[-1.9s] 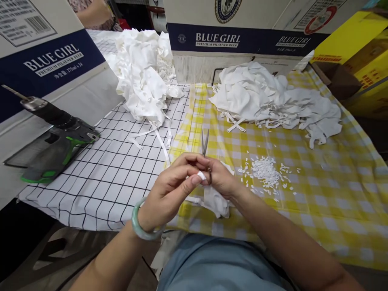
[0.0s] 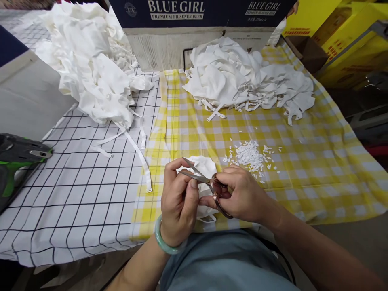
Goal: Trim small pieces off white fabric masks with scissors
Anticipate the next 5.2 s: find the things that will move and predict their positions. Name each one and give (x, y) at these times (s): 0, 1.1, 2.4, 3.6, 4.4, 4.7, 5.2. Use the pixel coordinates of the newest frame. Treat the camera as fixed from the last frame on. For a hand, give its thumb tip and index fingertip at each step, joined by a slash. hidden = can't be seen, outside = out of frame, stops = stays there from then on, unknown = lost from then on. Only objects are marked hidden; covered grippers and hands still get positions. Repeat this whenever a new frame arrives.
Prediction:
copper-handled scissors: (211, 184) (202, 188) (199, 157) stops
white fabric mask: hidden hidden hidden hidden (146, 189) (164, 191) (176, 164)
small bunch of white fabric masks: hidden hidden (77, 82) (94, 183) stops
left hand: (193, 180)/(204, 187) (188, 206)/(198, 180) (109, 103)/(96, 99) (102, 181)/(78, 169) (140, 177)/(148, 174) (128, 168)/(138, 156) (147, 178)/(152, 171)
right hand: (200, 200)/(225, 197) (207, 198)/(207, 182) (114, 101)/(117, 89) (161, 153)/(169, 156) (150, 240)/(149, 246) (167, 185)/(164, 170) (200, 169)/(200, 170)

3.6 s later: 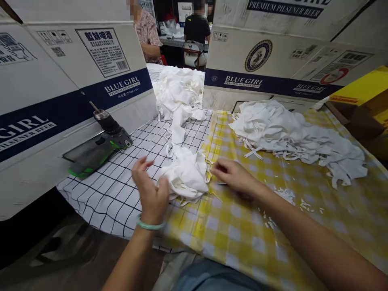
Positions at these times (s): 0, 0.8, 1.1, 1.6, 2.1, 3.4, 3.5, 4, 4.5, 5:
copper-handled scissors: (241, 185) (241, 185) (241, 185) (241, 185) (241, 185) (241, 185) (241, 185) (240, 185) (262, 180) (283, 197)
white fabric mask: hidden (205, 194) (211, 202) (217, 184) (218, 183) (208, 229) (210, 230) (181, 201) (198, 204) (226, 201)
left hand: (168, 177)/(161, 163) (205, 184)/(205, 184) (195, 174)/(199, 168) (192, 187)/(196, 183) (213, 195)/(209, 200) (206, 213)/(202, 229) (208, 217)/(207, 227) (156, 164)/(159, 172) (228, 194)/(229, 203) (261, 196)/(264, 205)
right hand: (209, 171)/(213, 175) (202, 236)/(201, 240) (214, 199)/(214, 185) (236, 197)/(235, 197) (232, 194)/(232, 191) (206, 192)/(198, 190) (198, 196)/(191, 190) (245, 182)/(242, 186) (262, 187)/(262, 186) (267, 207)/(262, 194)

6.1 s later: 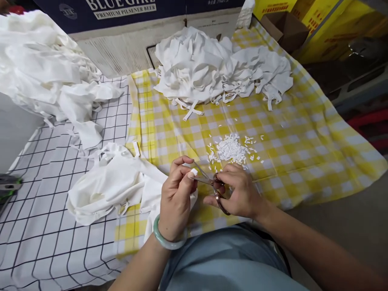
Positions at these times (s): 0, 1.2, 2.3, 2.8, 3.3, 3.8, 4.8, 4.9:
copper-handled scissors: (212, 183) (213, 180) (212, 186) (150, 159) (163, 146) (120, 210) (146, 170) (144, 168)
white fabric mask: (155, 192) (161, 186) (166, 203) (136, 215) (150, 203) (149, 230) (150, 217) (150, 217)
left hand: (193, 171)/(197, 182) (199, 171)/(202, 179) (148, 167)/(158, 161) (98, 148)/(97, 151) (144, 215)/(161, 204) (123, 210)/(135, 202) (141, 203)/(158, 204) (144, 206)/(162, 204)
right hand: (202, 200)/(220, 193) (202, 193)/(223, 193) (199, 191)/(206, 186) (143, 174)/(158, 157) (156, 164)/(165, 150) (152, 200)/(140, 197) (154, 183)/(142, 178) (155, 182)/(141, 177)

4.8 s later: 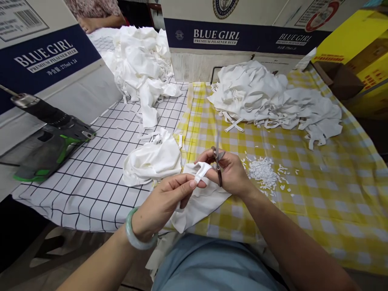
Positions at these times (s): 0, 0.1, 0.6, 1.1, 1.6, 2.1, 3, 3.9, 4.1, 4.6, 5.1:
copper-handled scissors: (217, 158) (217, 156) (199, 171) (216, 184) (217, 186) (218, 186) (251, 196) (288, 60) (287, 102) (238, 140) (233, 146)
white fabric mask: (199, 196) (199, 196) (192, 207) (198, 206) (200, 208) (201, 206) (189, 191) (230, 84) (229, 92) stops
white fabric mask: hidden hidden hidden hidden hidden hidden hidden hidden hidden (163, 158) (198, 179)
left hand: (199, 182)/(205, 189) (201, 185)/(208, 191) (188, 166)/(199, 173) (206, 174)/(209, 188) (207, 178)/(206, 194) (208, 180)/(213, 193) (252, 183)/(251, 198) (229, 101)/(236, 66) (243, 138)/(233, 118) (180, 141)/(179, 140) (193, 189)/(196, 192)
right hand: (204, 172)/(199, 164) (206, 171)/(200, 163) (180, 186)/(189, 182) (205, 203)/(224, 194) (207, 203)/(226, 195) (207, 202)/(226, 196) (243, 200)/(260, 214) (258, 85)/(273, 87) (278, 94)/(267, 106) (227, 149)/(235, 147) (216, 154)/(227, 148)

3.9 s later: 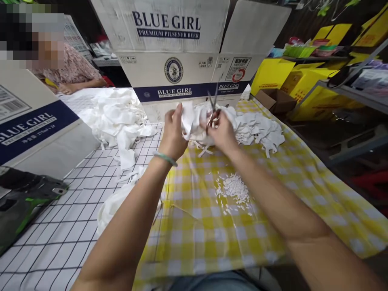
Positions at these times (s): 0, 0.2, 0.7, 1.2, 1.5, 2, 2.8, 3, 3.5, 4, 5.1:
copper-handled scissors: (213, 112) (230, 132) (204, 167) (201, 173) (211, 186) (183, 195) (169, 198) (180, 173) (186, 192) (197, 217) (206, 217)
white fabric mask: hidden hidden (139, 200) (175, 213) (174, 213) (158, 212) (148, 210) (163, 220) (154, 209) (155, 209) (160, 207)
left hand: (187, 140)/(184, 118) (211, 163)/(200, 148) (155, 179)/(154, 178) (171, 226)/(174, 229) (199, 230)/(204, 222) (154, 199)/(157, 200) (161, 216)/(172, 222) (161, 218)/(168, 227) (165, 206)/(175, 211) (178, 212)/(186, 222) (190, 211)/(197, 220)
right hand: (201, 128)/(213, 127) (220, 129)/(219, 135) (196, 177)/(204, 173) (188, 184)/(198, 176) (207, 195)/(209, 187) (181, 205)/(185, 198) (163, 216)/(173, 200) (168, 199)/(175, 188) (172, 210)/(182, 202) (188, 242)/(208, 228) (198, 235)/(220, 230)

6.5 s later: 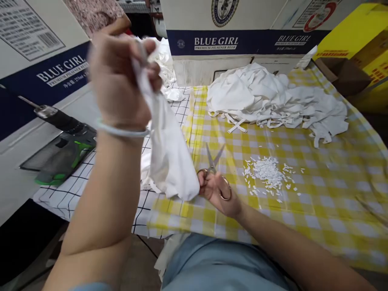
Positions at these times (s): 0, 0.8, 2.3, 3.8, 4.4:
copper-handled scissors: (213, 168) (225, 166) (208, 159) (241, 190) (257, 194)
white fabric mask: (170, 150) (186, 164) (192, 166) (208, 166) (218, 168)
left hand: (143, 63)/(171, 76) (175, 177)/(169, 182) (200, 172)/(209, 181) (233, 181)/(238, 192) (254, 183)/(260, 195)
right hand: (216, 171)/(203, 185) (205, 179)/(216, 178) (195, 174)/(199, 170) (231, 206)/(250, 204) (250, 204)/(268, 213)

